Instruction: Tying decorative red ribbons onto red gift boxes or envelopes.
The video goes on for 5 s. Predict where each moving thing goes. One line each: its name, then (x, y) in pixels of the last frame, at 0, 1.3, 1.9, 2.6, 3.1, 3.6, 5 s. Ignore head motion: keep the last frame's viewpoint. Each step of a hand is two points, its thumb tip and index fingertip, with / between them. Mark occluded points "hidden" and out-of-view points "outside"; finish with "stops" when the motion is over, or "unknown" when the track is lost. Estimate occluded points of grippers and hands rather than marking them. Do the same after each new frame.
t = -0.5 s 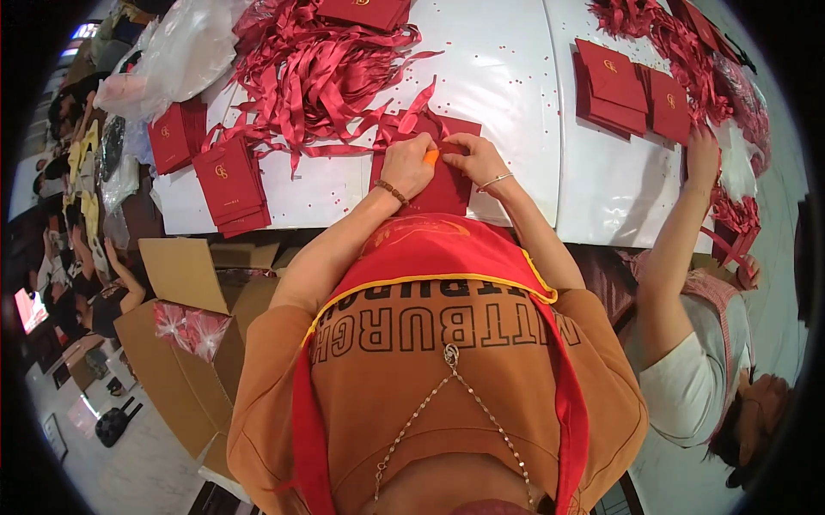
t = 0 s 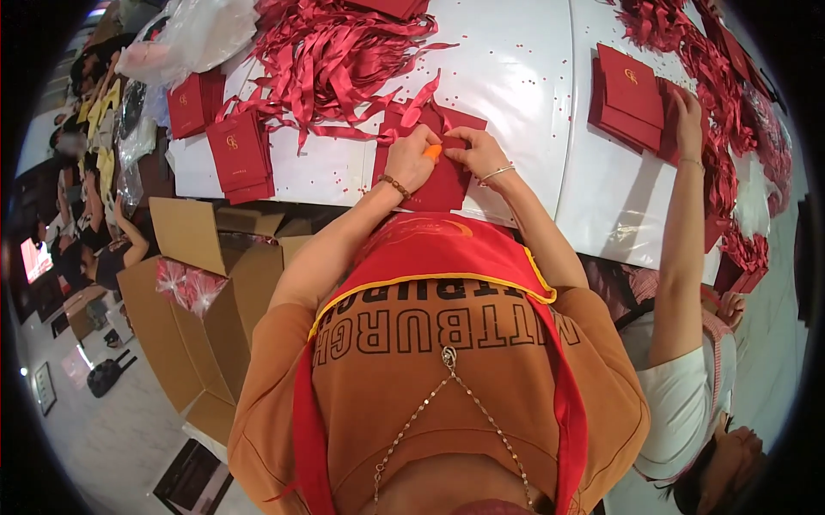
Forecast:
red satin ribbon: (415, 109) (415, 110) (416, 109) (415, 110) (417, 116) (430, 133) (409, 126)
left hand: (436, 148)/(435, 141) (435, 145)/(437, 139) (435, 150)/(436, 132) (435, 151)/(440, 138) (441, 150)/(439, 143) (432, 148)/(423, 148) (397, 109)/(391, 107)

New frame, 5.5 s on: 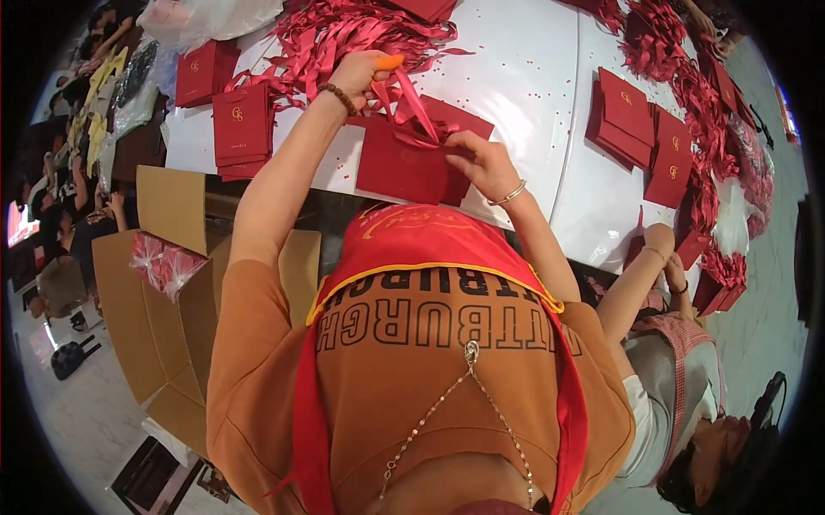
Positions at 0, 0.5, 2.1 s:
red satin ribbon: (410, 102) (434, 114) (421, 108)
left hand: (402, 61)/(405, 71) (386, 128)/(387, 111) (407, 93)/(400, 90)
right hand: (449, 161)/(448, 143) (448, 125)/(454, 113) (437, 150)/(443, 129)

